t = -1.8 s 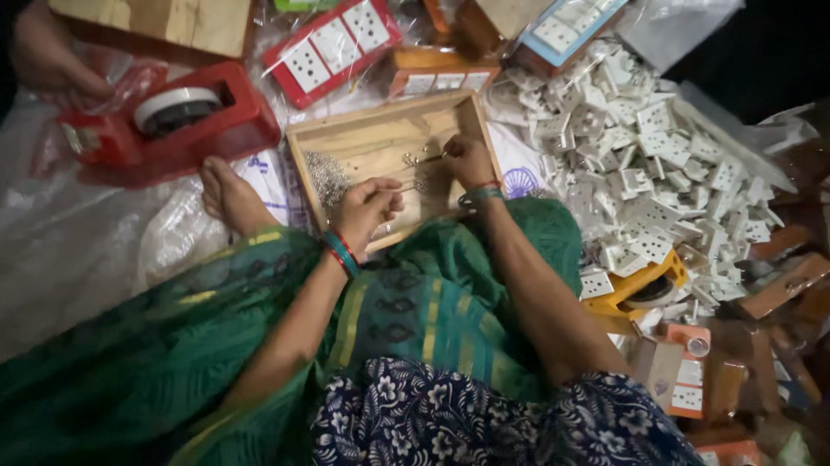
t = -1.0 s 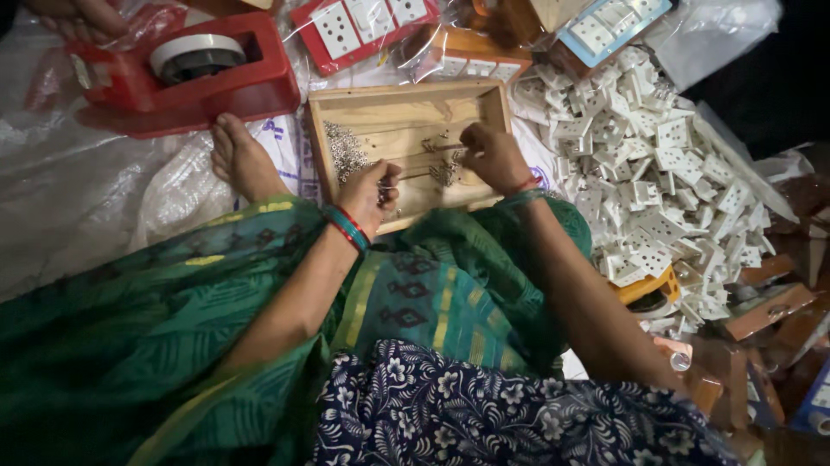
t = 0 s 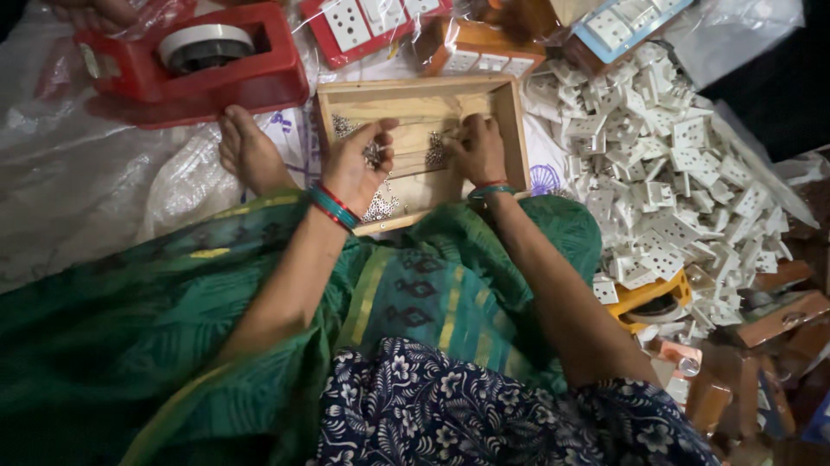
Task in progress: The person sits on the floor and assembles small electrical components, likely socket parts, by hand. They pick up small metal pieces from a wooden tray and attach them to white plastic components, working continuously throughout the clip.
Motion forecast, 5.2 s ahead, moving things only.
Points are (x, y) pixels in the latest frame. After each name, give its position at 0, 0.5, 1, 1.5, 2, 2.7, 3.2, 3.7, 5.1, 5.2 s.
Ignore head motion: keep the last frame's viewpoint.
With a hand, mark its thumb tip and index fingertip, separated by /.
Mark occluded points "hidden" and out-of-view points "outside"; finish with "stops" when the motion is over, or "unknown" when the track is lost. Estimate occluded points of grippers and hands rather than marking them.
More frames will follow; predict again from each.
bunch of small metal pieces: (373, 154) (374, 148) (381, 173) (380, 176) (379, 180) (383, 182) (393, 180) (380, 174) stops
left hand: (374, 127)/(389, 127) (377, 122)/(389, 121) (386, 154)/(397, 153) (389, 148)/(403, 156) (380, 150)/(397, 155) (389, 159)/(399, 156) (395, 158)/(404, 156) (382, 150)/(394, 151) (372, 144)/(383, 158) (368, 140)/(381, 156)
right hand: (446, 141)/(463, 123) (436, 142)/(440, 134) (455, 146)/(455, 142) (393, 181)/(389, 167) (468, 172)/(476, 142) (450, 151)/(464, 138) (432, 154)/(433, 143) (432, 156)/(446, 144) (455, 159)/(460, 149) (453, 171)/(452, 158)

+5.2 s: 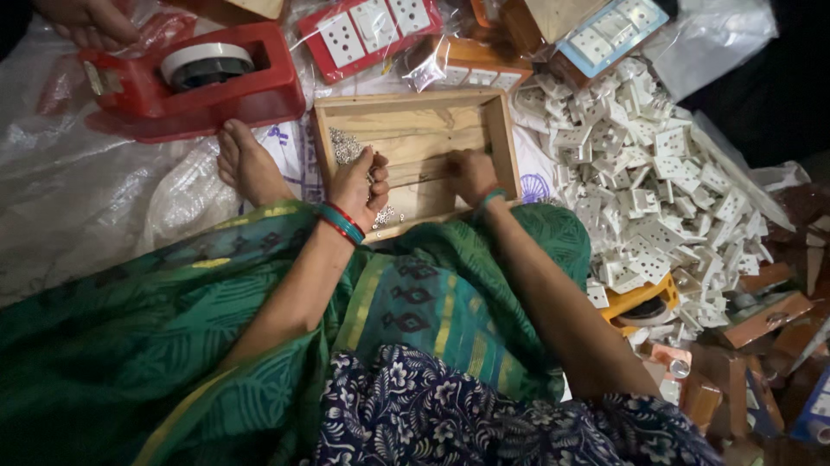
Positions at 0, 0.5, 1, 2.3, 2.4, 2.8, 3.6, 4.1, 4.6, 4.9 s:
left hand: (366, 147)/(379, 162) (394, 146)/(400, 159) (394, 156)/(400, 177) (393, 162)/(388, 169) (391, 161)/(388, 172) (369, 153)/(372, 172) (386, 180)/(385, 192) (396, 171)/(393, 182) (393, 177)/(404, 182) (389, 171)/(390, 176)
right hand: (448, 177)/(447, 164) (427, 156)/(427, 160) (399, 163)/(402, 165) (423, 174)/(418, 157) (430, 165)/(430, 156) (414, 166)/(418, 168) (423, 178)/(423, 172) (410, 169)/(416, 161) (404, 174)/(405, 164) (398, 170)/(395, 176)

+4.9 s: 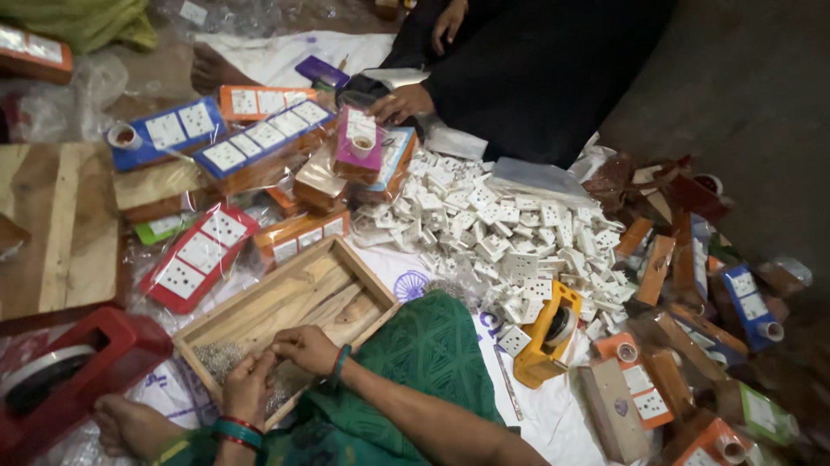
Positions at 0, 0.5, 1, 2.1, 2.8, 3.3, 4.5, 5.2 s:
left hand: (269, 353)/(273, 355) (266, 362)/(263, 372) (271, 352)/(267, 356) (261, 356)/(267, 359) (274, 352)/(276, 349) (272, 352)/(276, 350) (273, 356)/(275, 362) (280, 338)/(280, 336)
right hand: (273, 349)/(274, 354) (289, 348)/(278, 342) (291, 357)/(277, 350) (287, 349)/(284, 345) (286, 351)/(282, 342) (283, 352)/(283, 352) (287, 357)/(283, 352) (280, 359)/(277, 355)

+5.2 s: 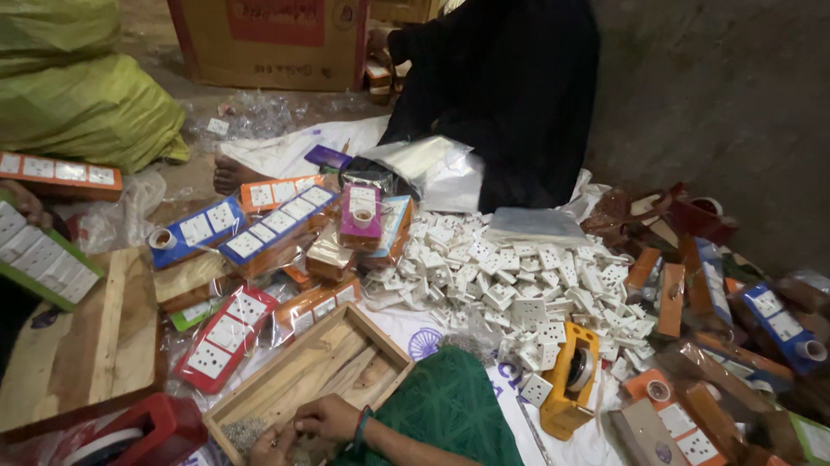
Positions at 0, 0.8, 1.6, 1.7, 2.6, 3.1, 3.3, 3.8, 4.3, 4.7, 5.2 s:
left hand: (299, 403)/(299, 401) (287, 415)/(290, 415) (296, 415)/(293, 419) (309, 418)/(307, 424) (280, 413)/(301, 424) (294, 412)/(306, 409) (298, 411)/(309, 411) (295, 418)/(298, 420) (290, 408)/(296, 411) (271, 411)/(293, 408) (279, 421)/(289, 412)
right hand: (298, 426)/(296, 422) (313, 410)/(301, 404) (299, 395)/(288, 417) (299, 392)/(288, 427) (291, 430)/(289, 415) (301, 409)/(303, 408) (303, 412)/(305, 411) (307, 431)/(296, 416) (302, 411)/(300, 408) (294, 395)/(286, 396) (293, 437)/(287, 423)

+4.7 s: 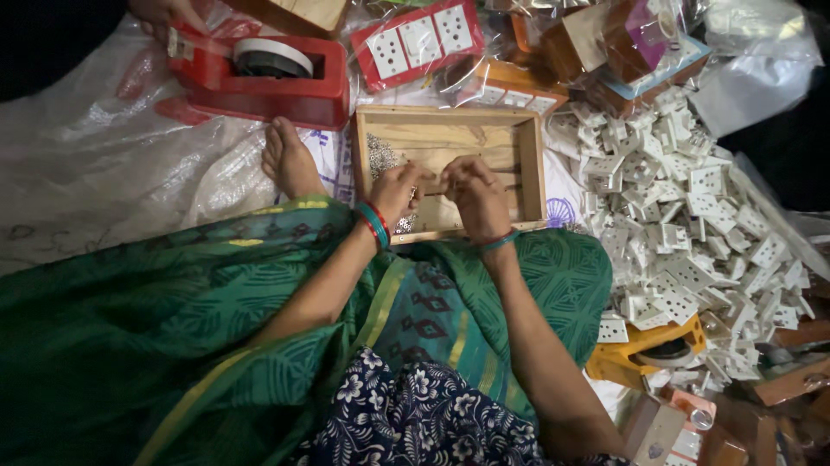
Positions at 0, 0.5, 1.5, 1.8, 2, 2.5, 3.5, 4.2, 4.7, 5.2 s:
left hand: (414, 166)/(430, 180) (409, 178)/(416, 177) (415, 189)/(411, 193) (420, 191)/(414, 192) (420, 190)/(415, 192) (402, 176)/(409, 186) (448, 177)/(452, 189) (454, 185)/(448, 194) (457, 186)/(447, 188) (434, 194)/(428, 196)
right hand: (457, 175)/(450, 170) (415, 202)/(417, 186) (439, 202)/(441, 186) (448, 200)/(452, 179) (432, 210)/(431, 192) (421, 189)/(421, 187) (453, 186)/(449, 184) (456, 192)/(452, 200) (475, 188)/(475, 186) (444, 205)/(441, 191)

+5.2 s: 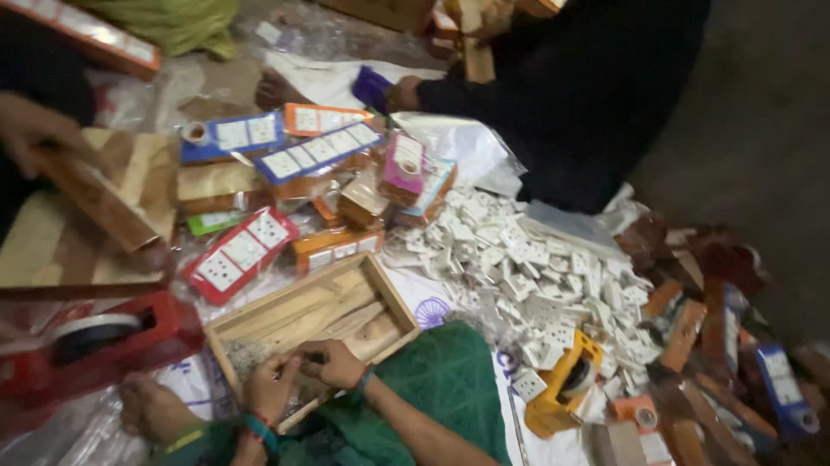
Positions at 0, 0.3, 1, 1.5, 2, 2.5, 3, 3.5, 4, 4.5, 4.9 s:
left hand: (295, 358)/(294, 361) (283, 359)/(288, 365) (281, 365)/(281, 372) stops
right hand: (303, 364)/(295, 354) (295, 358)/(291, 355) (305, 353)/(296, 350) (298, 371)/(290, 359) (305, 347)/(300, 348) (296, 376)/(290, 365) (298, 347)/(298, 348) (289, 367)/(286, 361) (291, 369)/(285, 358) (291, 365)/(285, 357) (287, 377)/(280, 365)

